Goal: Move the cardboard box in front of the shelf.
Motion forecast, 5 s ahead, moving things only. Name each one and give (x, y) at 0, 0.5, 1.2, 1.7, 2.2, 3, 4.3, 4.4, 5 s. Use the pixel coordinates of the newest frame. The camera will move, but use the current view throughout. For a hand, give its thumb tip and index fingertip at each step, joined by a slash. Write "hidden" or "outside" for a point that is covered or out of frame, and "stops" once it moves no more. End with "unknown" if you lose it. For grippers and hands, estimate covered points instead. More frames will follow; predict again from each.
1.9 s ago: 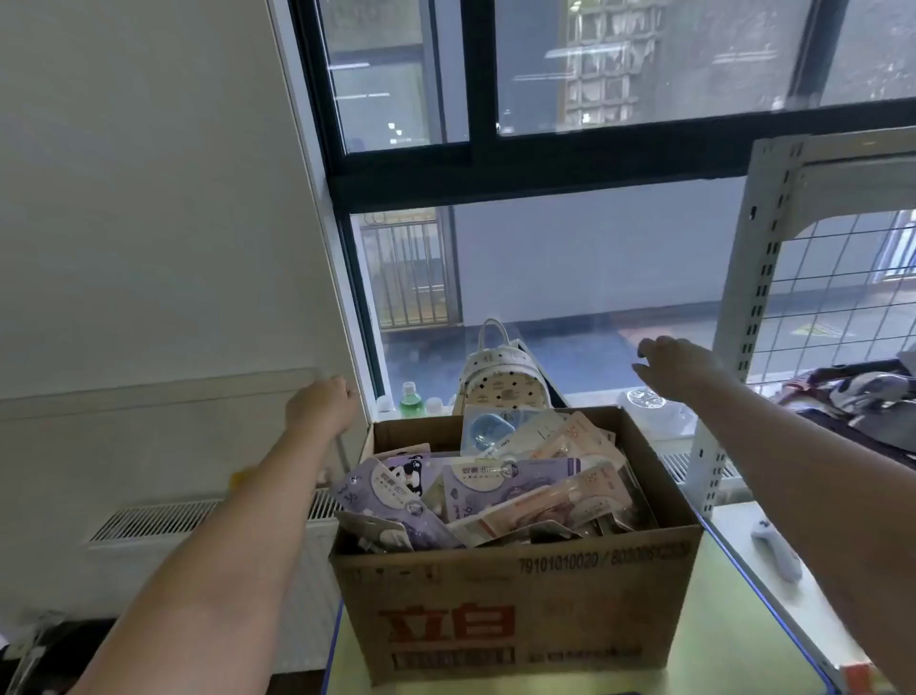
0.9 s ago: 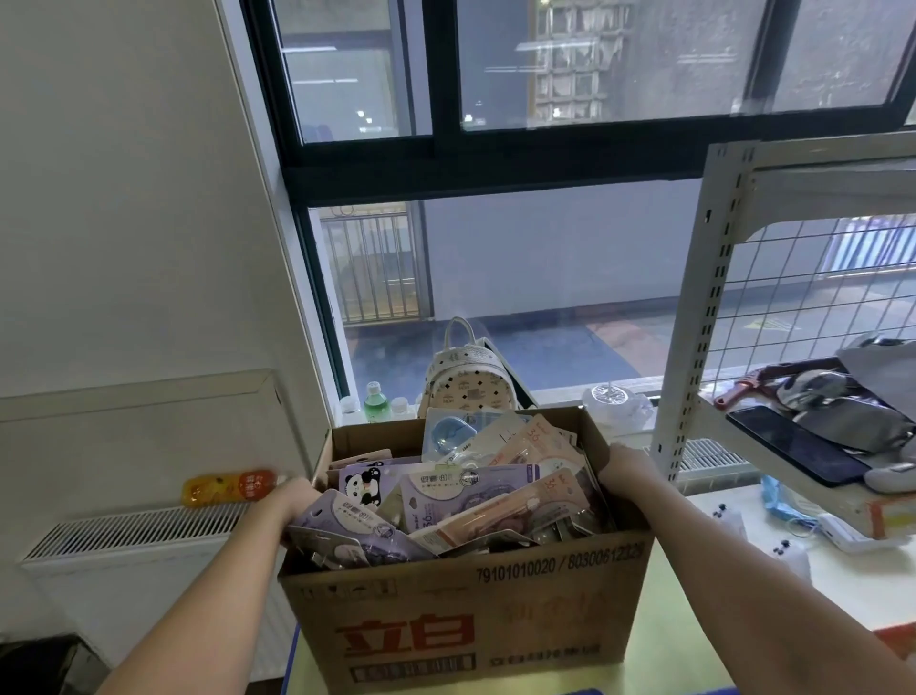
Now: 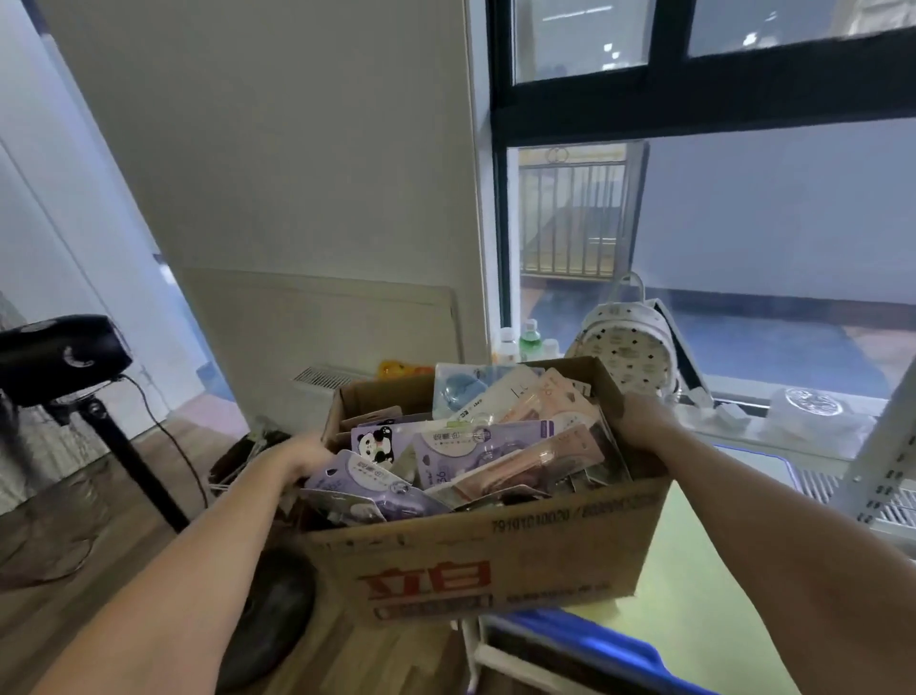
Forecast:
brown cardboard box: (484, 494) (247, 618) outside hidden hidden hidden hidden hidden hidden
purple panda correction tape pack: (398, 447) (87, 630) hidden hidden hidden hidden hidden hidden hidden
pink correction tape pack: (552, 404) (288, 489) outside hidden hidden hidden hidden hidden hidden
white correction tape pack: (501, 398) (222, 505) outside hidden hidden hidden hidden hidden hidden
blue correction tape pack: (464, 390) (154, 519) hidden hidden hidden hidden hidden hidden hidden
left hand: (334, 465)/(323, 470) outside unknown
right hand: (613, 409)/(613, 424) (360, 458)/(377, 459) outside unknown

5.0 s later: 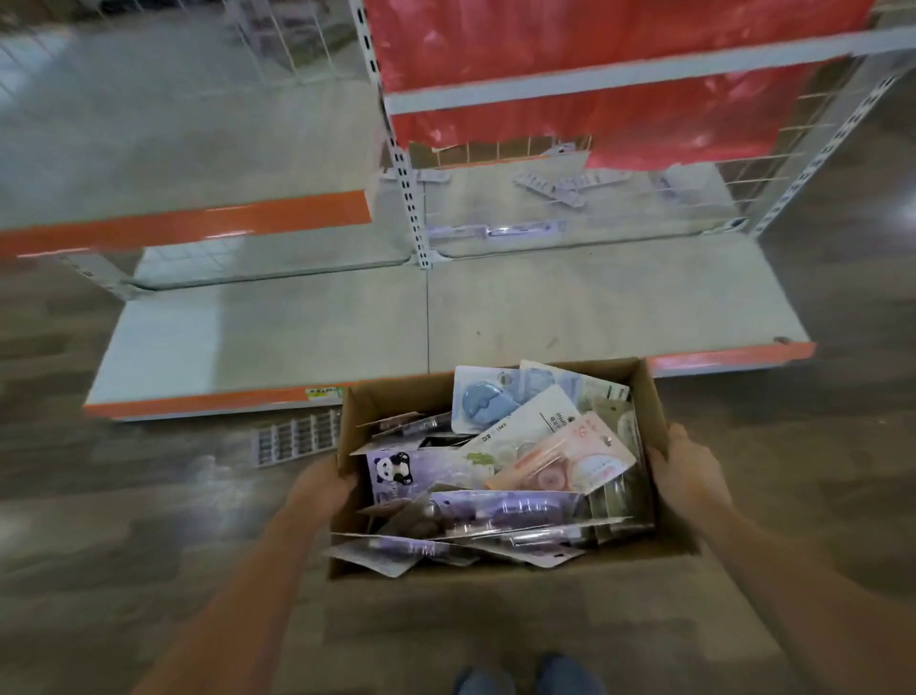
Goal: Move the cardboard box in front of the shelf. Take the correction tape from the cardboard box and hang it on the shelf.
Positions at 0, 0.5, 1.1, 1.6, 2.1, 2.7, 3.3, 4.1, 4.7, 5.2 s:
brown cardboard box: (504, 470) (495, 437) stops
purple panda correction tape pack: (426, 470) (445, 437) (451, 429) (450, 429) (474, 410) (473, 389) (435, 274) hidden hidden hidden
pink correction tape pack: (565, 461) (537, 428) (542, 418) (542, 419) (526, 416) (525, 384) (560, 267) hidden hidden hidden
white correction tape pack: (524, 430) (508, 414) stops
olive-gray correction tape pack: (618, 466) (573, 441) stops
left hand: (348, 475)/(353, 476) (395, 441)/(394, 443) (401, 426)/(397, 414) (421, 436)/(411, 435) (457, 413)/(454, 398) (470, 393)/(467, 382) (415, 270)/(431, 257) unknown
right hand: (656, 446)/(663, 443) (593, 424)/(596, 423) (594, 422)/(600, 412) (553, 429)/(563, 415) (518, 421)/(518, 410) (521, 391)/(520, 384) (547, 287)/(545, 265) unknown

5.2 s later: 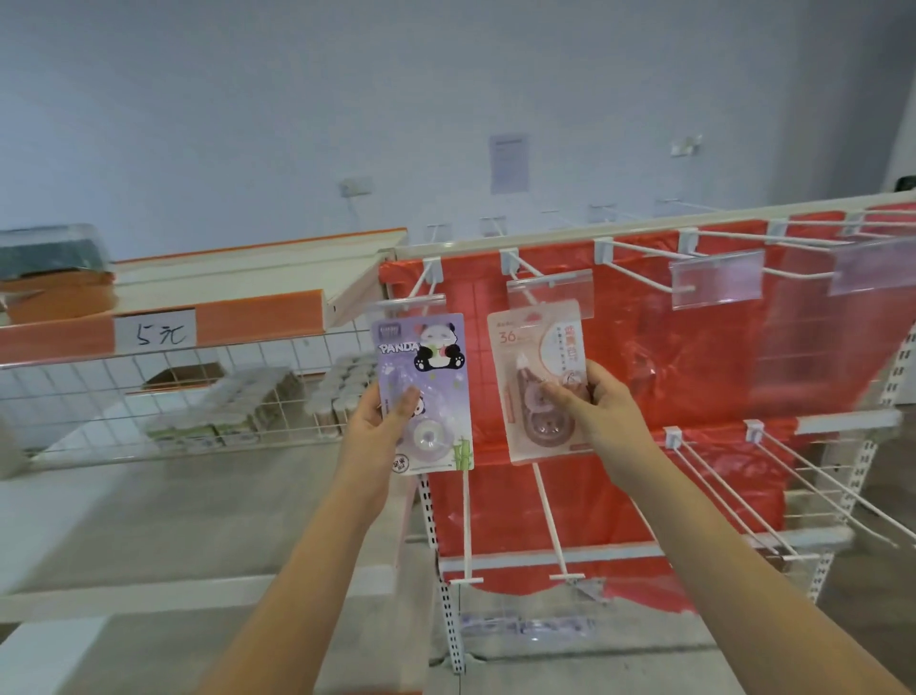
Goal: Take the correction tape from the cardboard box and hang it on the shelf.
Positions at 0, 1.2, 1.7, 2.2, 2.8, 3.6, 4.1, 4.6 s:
purple panda correction tape pack: (425, 394) (433, 358) (437, 338) (440, 321) stops
pink correction tape pack: (544, 381) (529, 348) (521, 329) (515, 314) stops
left hand: (421, 384)/(416, 366) (424, 347)/(425, 357) unknown
right hand: (540, 384)/(547, 365) (520, 341)/(533, 364) unknown

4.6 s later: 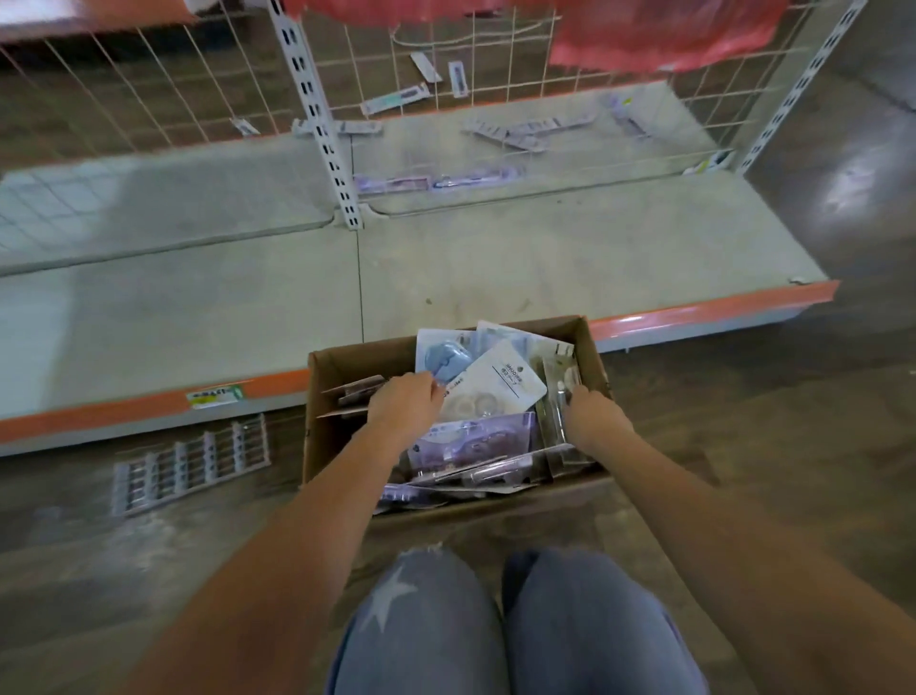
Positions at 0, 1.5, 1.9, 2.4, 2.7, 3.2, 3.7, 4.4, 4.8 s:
white correction tape pack: (487, 390) (418, 247) hidden hidden hidden hidden hidden hidden hidden
olive-gray correction tape pack: (561, 408) (603, 263) hidden hidden hidden hidden hidden hidden hidden
left hand: (441, 377)/(433, 397) (420, 259)/(414, 253) unknown
right hand: (574, 411)/(577, 407) (576, 264)/(586, 267) unknown

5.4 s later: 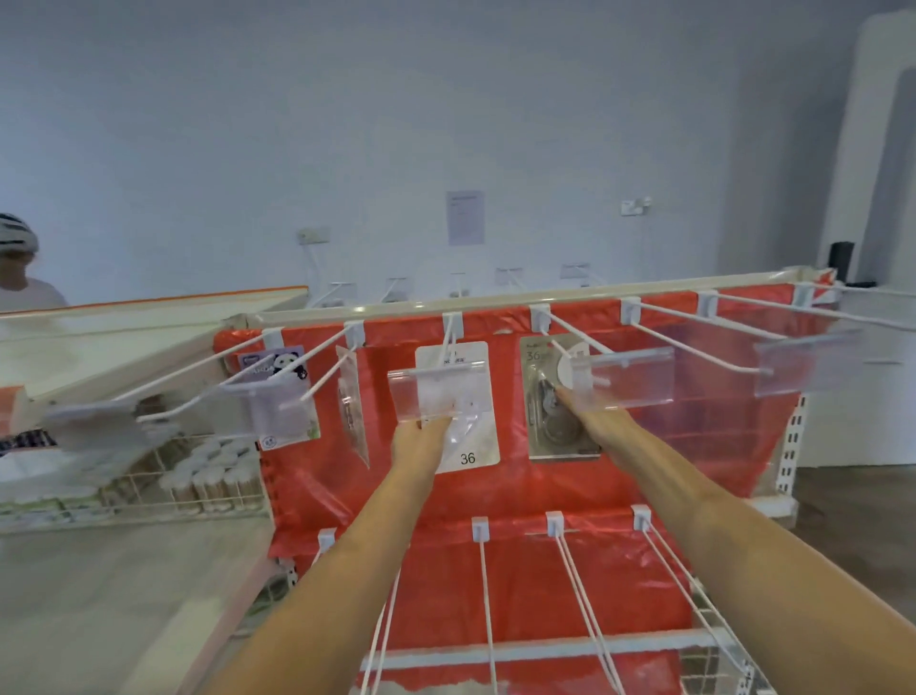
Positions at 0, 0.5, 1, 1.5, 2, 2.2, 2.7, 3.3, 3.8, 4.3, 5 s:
white correction tape pack: (457, 406) (456, 388) stops
olive-gray correction tape pack: (560, 396) (549, 380) (540, 382) stops
left hand: (452, 407)/(451, 406) (447, 399)/(446, 414) (384, 542)/(386, 569) outside outside outside outside outside outside outside outside
right hand: (549, 374)/(554, 399) (546, 375)/(554, 390) (517, 543)/(534, 548) outside outside outside outside outside outside outside outside

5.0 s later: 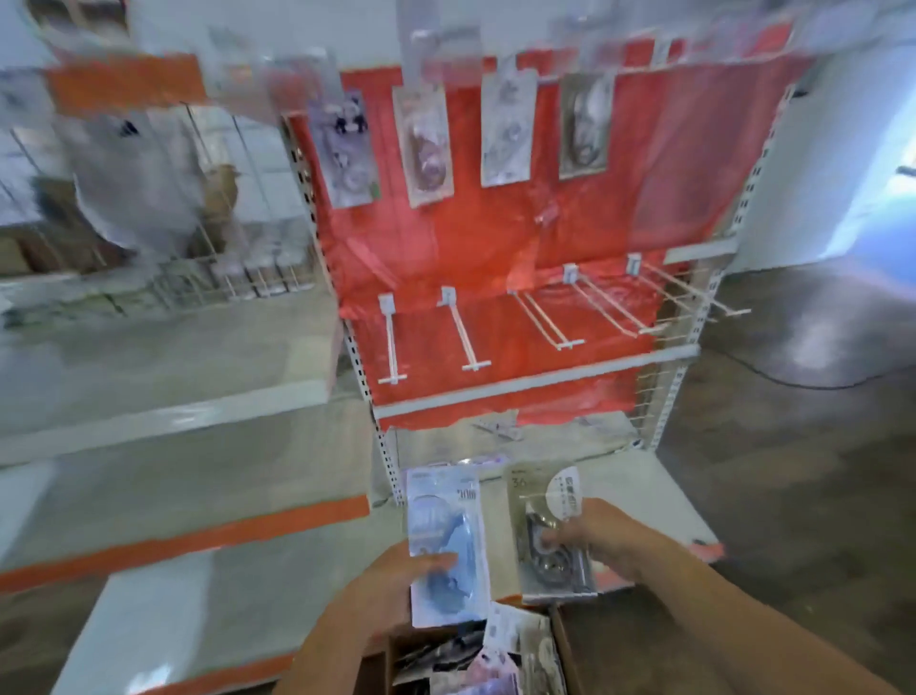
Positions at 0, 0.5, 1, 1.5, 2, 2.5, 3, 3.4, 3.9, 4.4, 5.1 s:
olive-gray correction tape pack: (551, 532) (702, 354) (725, 190) (668, 129) (635, 141) (590, 134) stops
blue correction tape pack: (448, 545) (538, 382) (607, 234) (575, 212) (555, 210) (525, 208) (566, 215) (693, 185) (760, 135) (711, 132) (643, 130)
left hand: (465, 569)/(461, 558) (546, 396)/(552, 391) (618, 243)/(612, 240) (587, 220)/(579, 217) (569, 215)/(562, 215) (535, 212)/(533, 213) (579, 219)/(573, 218) (706, 194)/(700, 188) (778, 146)/(767, 137) (762, 112)/(683, 168) (642, 161)/(629, 176)
right hand: (544, 550)/(541, 530) (687, 356)/(674, 354) (726, 191)/(707, 191) (666, 144)/(668, 133) (637, 128)/(626, 157) (598, 112)/(593, 131) (643, 181)/(649, 172) (765, 175)/(758, 173) (820, 178)/(802, 180) (771, 200)/(758, 201) (720, 208)/(709, 212)

